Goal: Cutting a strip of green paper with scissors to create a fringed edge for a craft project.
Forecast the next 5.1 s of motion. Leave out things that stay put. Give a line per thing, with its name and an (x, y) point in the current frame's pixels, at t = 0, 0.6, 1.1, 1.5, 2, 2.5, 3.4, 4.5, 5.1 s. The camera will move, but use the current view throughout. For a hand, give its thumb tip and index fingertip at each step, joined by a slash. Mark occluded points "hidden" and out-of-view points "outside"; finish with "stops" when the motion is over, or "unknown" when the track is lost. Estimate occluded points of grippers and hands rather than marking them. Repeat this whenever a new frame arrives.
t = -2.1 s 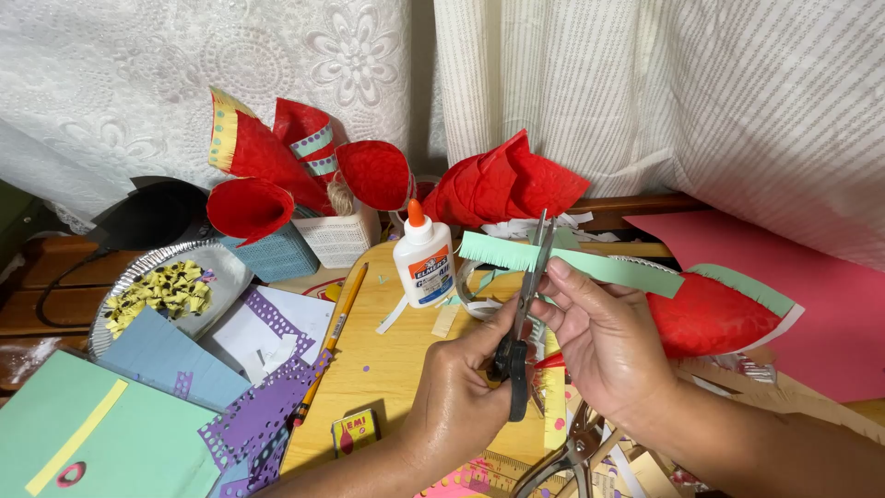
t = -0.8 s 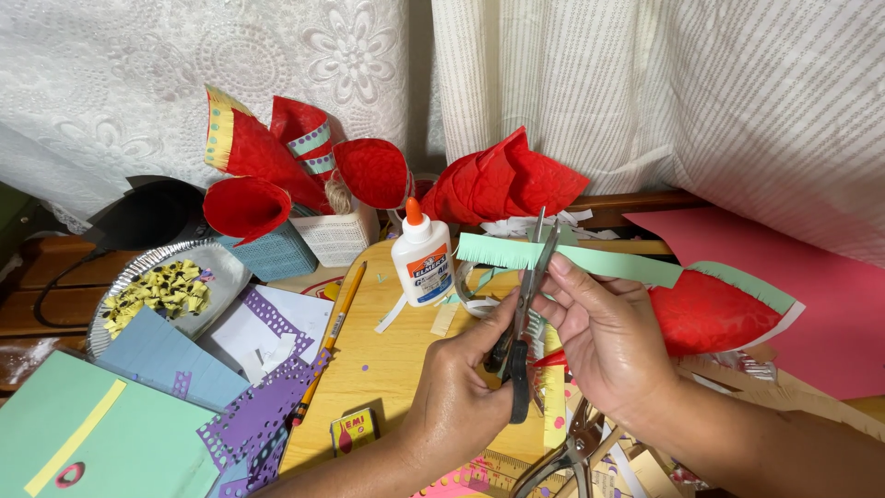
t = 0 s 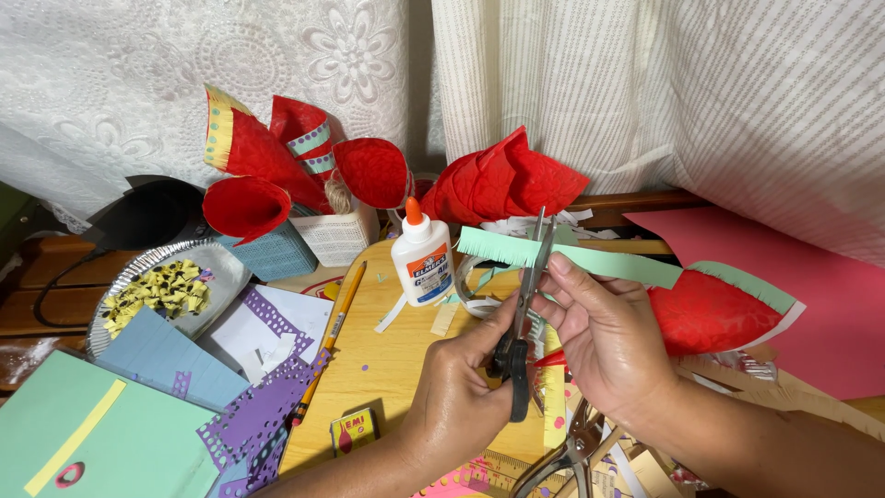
fringed mint green paper strip: (570, 257) (570, 259) (569, 260) (570, 260) (570, 260) (552, 250) (573, 241) (561, 258) (561, 259)
right hand: (556, 263)/(546, 262) (555, 265)/(545, 261) (554, 267)/(547, 265) (556, 266)/(546, 267) (555, 268)/(548, 265) (617, 211)/(571, 226) (586, 247)/(586, 246) (569, 263)/(570, 261) (567, 266)/(577, 267)

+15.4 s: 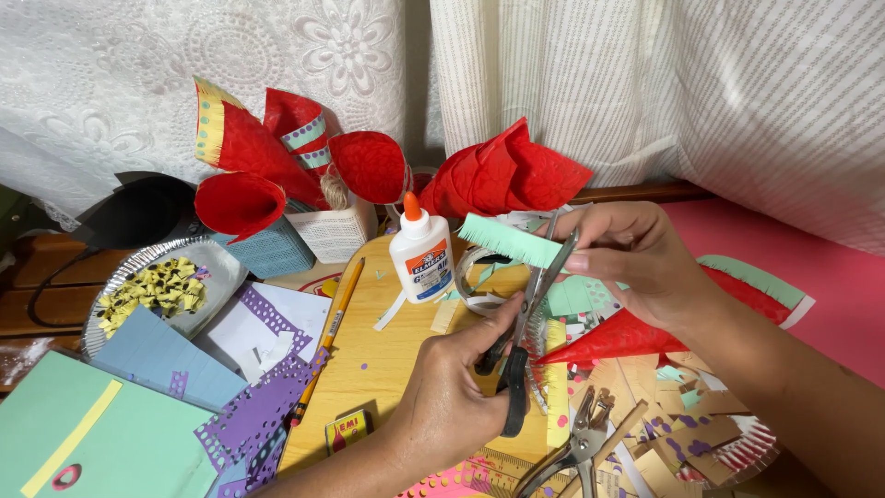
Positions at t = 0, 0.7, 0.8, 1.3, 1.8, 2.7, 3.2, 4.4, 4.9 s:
black-handled scissors: (526, 318) (523, 319) (523, 318) (521, 317) (520, 315) (488, 305) stops
fringed mint green paper strip: (550, 256) (542, 262) (541, 262) (539, 261) (540, 264) (534, 255) (528, 259) (528, 260) (535, 256)
left hand: (528, 381)/(523, 293) (523, 380)/(522, 289) (522, 378)/(520, 290) (517, 377)/(523, 292) (512, 374)/(518, 290) (449, 370)/(486, 282) (451, 371)/(489, 289) (444, 367)/(492, 291) (450, 372)/(488, 286)
right hand: (568, 260)/(570, 263) (559, 271)/(566, 270) (559, 270)/(563, 270) (560, 268)/(561, 268) (555, 268)/(555, 262) (550, 268)/(545, 253) (541, 274)/(540, 265) (541, 274)/(543, 269) (549, 269)/(546, 260)

